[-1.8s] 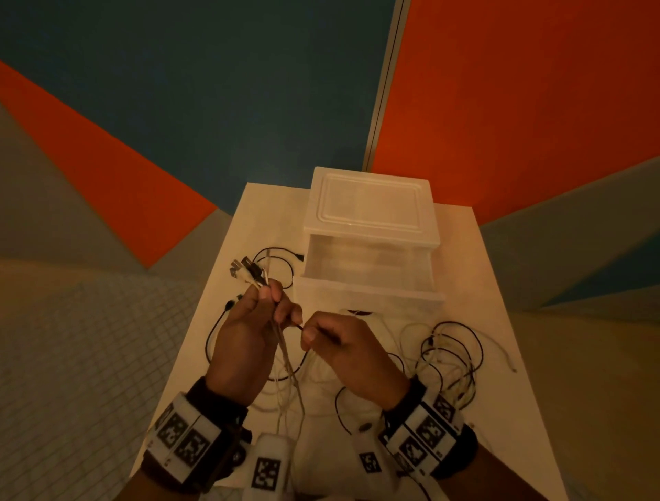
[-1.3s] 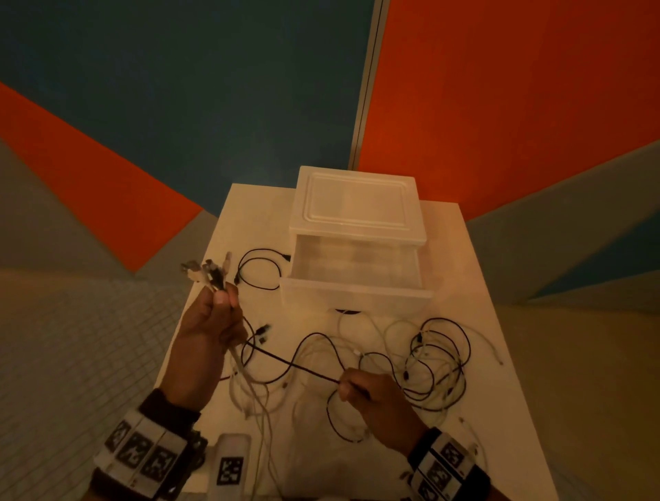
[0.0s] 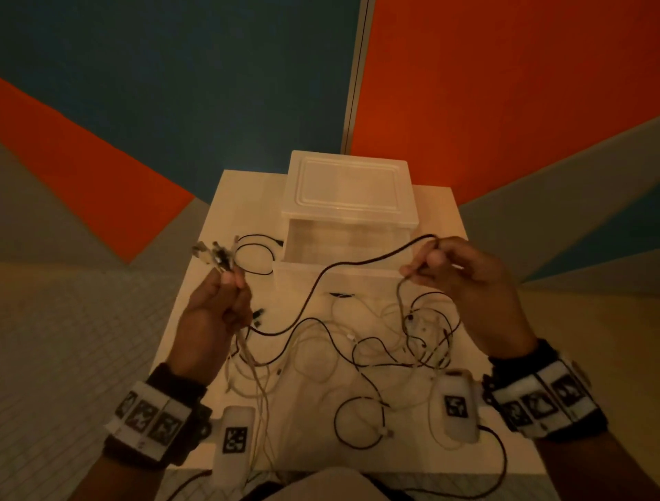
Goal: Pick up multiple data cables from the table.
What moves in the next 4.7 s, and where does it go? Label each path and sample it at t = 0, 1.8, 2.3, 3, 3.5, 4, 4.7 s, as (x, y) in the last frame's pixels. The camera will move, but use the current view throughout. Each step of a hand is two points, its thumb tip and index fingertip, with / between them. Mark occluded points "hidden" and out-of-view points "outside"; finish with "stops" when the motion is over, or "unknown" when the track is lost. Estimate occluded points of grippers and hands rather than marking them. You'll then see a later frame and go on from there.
bundle of black and white data cables: (227, 277) hidden hidden (250, 294) (207, 312) (243, 304) (257, 287)
white data cable: (462, 310) (462, 310) (462, 310) (462, 310) (462, 310) (464, 309) (475, 196)

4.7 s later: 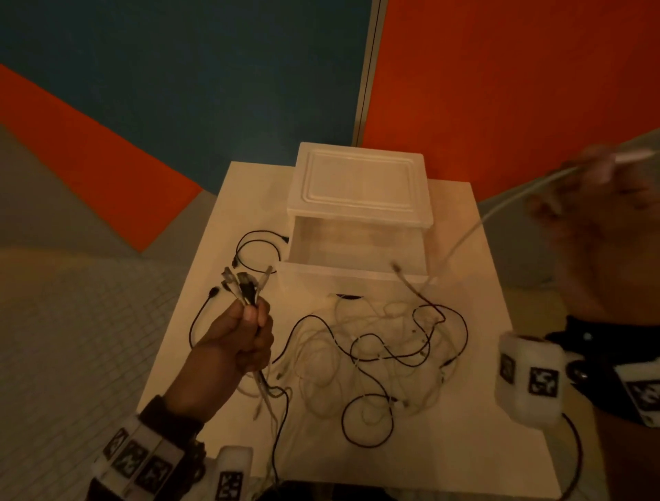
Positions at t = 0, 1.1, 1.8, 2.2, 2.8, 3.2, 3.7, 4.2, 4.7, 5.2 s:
bundle of black and white data cables: (250, 302) (263, 295) (214, 287) (179, 291) (267, 314) (279, 322) (221, 304) (231, 300) (233, 306) (277, 326)
white data cable: (500, 207) (279, 340) (338, 314) (325, 316) (304, 348) (301, 355) (316, 274) (296, 276) (299, 386) (297, 421)
left hand: (260, 311)/(262, 324) (274, 299)/(290, 309) (223, 290)/(232, 302) (191, 291)/(199, 302) (276, 320)/(282, 334) (284, 328)/(297, 345) (229, 313)/(237, 326) (233, 305)/(253, 312) (242, 312)/(242, 331) (281, 340)/(279, 356)
right hand: (581, 167)/(572, 165) (275, 302)/(297, 317) (432, 260)/(416, 266) (428, 272)/(431, 281) (317, 325)/(314, 330) (315, 333)/(313, 327) (408, 275)/(392, 289) (352, 288)/(359, 315) (331, 321)/(343, 339) (322, 337)/(316, 337)

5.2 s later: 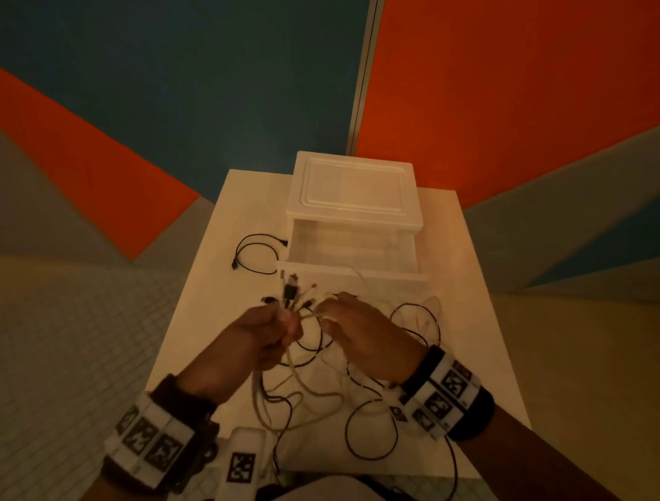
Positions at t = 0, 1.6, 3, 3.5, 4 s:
bundle of black and white data cables: (288, 308) (231, 320) (234, 313) (266, 318) (248, 313)
white data cable: (309, 387) (283, 437) hidden hidden hidden
black data cable: (307, 346) (307, 346) (272, 308) (261, 322) (258, 329)
left hand: (291, 321)/(290, 335) (235, 336)/(238, 344) (239, 313)/(254, 317) (272, 318)/(285, 310) (253, 314)/(261, 317)
right hand: (326, 323)/(320, 324) (395, 407)/(390, 401) (283, 295)/(273, 300) (278, 320)/(272, 335) (276, 346)/(270, 362)

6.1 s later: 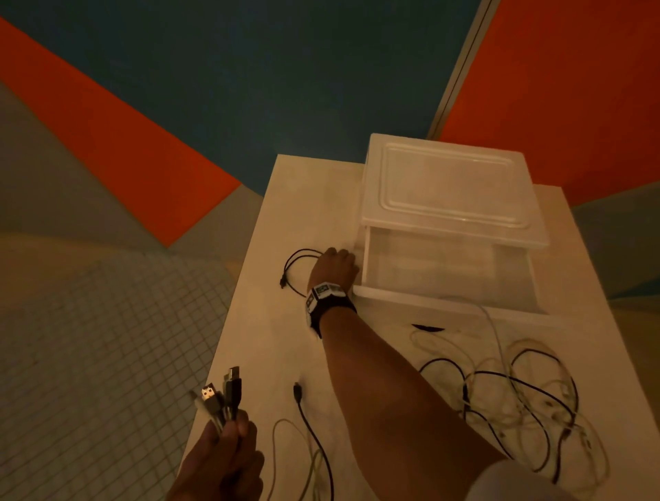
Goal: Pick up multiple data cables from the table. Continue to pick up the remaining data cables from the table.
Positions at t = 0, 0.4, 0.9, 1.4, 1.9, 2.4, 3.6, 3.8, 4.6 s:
bundle of black and white data cables: (225, 413) (222, 414) (286, 416) (381, 415) (339, 405) (232, 413) (189, 400) (121, 378) (198, 452)
black data cable: (315, 434) (319, 455) hidden hidden hidden hidden hidden hidden hidden
short black data cable: (301, 269) (279, 291) outside outside outside outside outside outside outside
left hand: (235, 395)/(245, 398) (234, 423)/(266, 402) (291, 424)/(307, 425) (383, 426)/(418, 436) (342, 403)/(362, 424) (243, 406)/(258, 428) (197, 406)/(214, 438) (157, 381)/(194, 386) (216, 444)/(250, 455)
right hand: (326, 266)/(328, 265) (299, 276)/(295, 266) (407, 422)/(378, 440) (399, 425)/(402, 498) (380, 489)/outside outside outside outside (337, 464)/(329, 435)

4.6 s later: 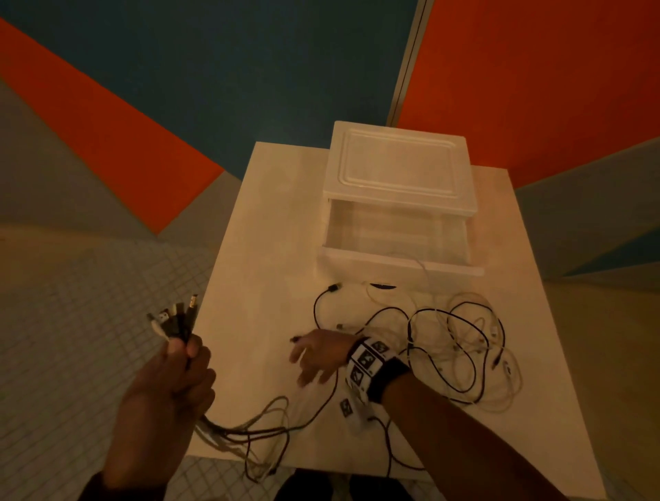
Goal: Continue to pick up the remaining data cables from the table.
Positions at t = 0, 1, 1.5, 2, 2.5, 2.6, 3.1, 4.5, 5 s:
bundle of black and white data cables: (181, 339) (194, 337) (259, 328) (302, 333) (305, 335) (307, 336) (251, 334) (259, 321) (155, 310)
short black data cable: (299, 424) (269, 376) hidden hidden hidden hidden hidden hidden hidden
long black data cable: (423, 339) (405, 335) (390, 331) (407, 369) (417, 390) (421, 394) (362, 394) (332, 380) (301, 343)
left hand: (195, 340)/(218, 339) (196, 345)/(207, 356) (260, 327)/(279, 333) (304, 335)/(322, 333) (308, 335)/(320, 348) (311, 335)/(318, 353) (254, 333)/(252, 352) (264, 318)/(265, 340) (178, 314)/(196, 316)
right hand: (297, 381)/(293, 364) (308, 312)/(327, 293) (313, 318)/(308, 323) (315, 344)/(305, 346) (314, 363)/(313, 375) (316, 366)/(314, 375) (403, 368)/(385, 365) (341, 354)/(340, 359) (403, 340)/(391, 315)

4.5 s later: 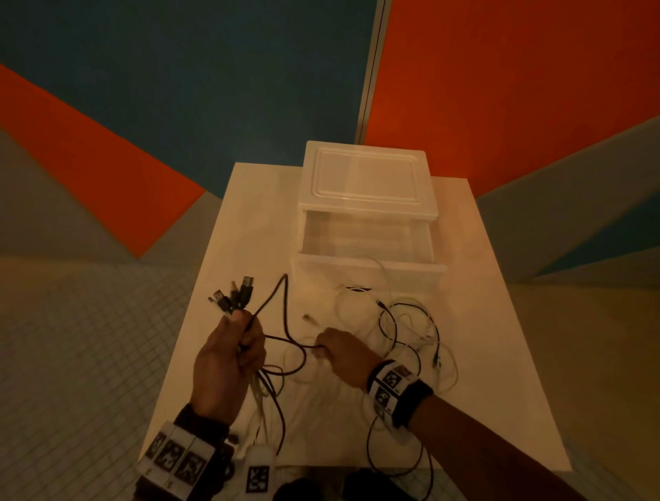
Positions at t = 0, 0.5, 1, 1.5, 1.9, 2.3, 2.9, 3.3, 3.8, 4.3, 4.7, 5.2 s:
bundle of black and white data cables: (237, 315) (141, 306) (254, 297) (290, 304) (279, 288) (252, 288) (248, 291) (265, 298) (246, 286) (263, 322) (270, 323) (275, 316)
long black data cable: (294, 341) (271, 322) (295, 332) (352, 276) (365, 292) (415, 343) (337, 378) (315, 382) (286, 388) (288, 420) hidden hidden
thin black data cable: (412, 331) (412, 331) (412, 331) (412, 331) (412, 331) (412, 331) (412, 331) (412, 331) (412, 331) (412, 331) (418, 370) (388, 353)
left hand: (242, 313)/(243, 332) (162, 312)/(179, 309) (254, 299)/(259, 309) (291, 299)/(306, 291) (281, 285)/(289, 298) (254, 285)/(281, 290) (252, 287)/(251, 302) (273, 295)/(274, 318) (252, 281)/(249, 303) (269, 320)/(267, 337) (274, 321)/(271, 337) (280, 314)/(276, 330)
right hand: (319, 350)/(319, 356) (379, 337)/(366, 315) (310, 350)/(301, 333) (316, 255)/(307, 272) (294, 335)/(288, 297) (358, 339)/(352, 363) (380, 466)/(376, 460) (262, 357)/(270, 330) (293, 429)/(297, 450) (387, 400)/(372, 394) (409, 444)/(393, 411) (386, 304)/(385, 286)

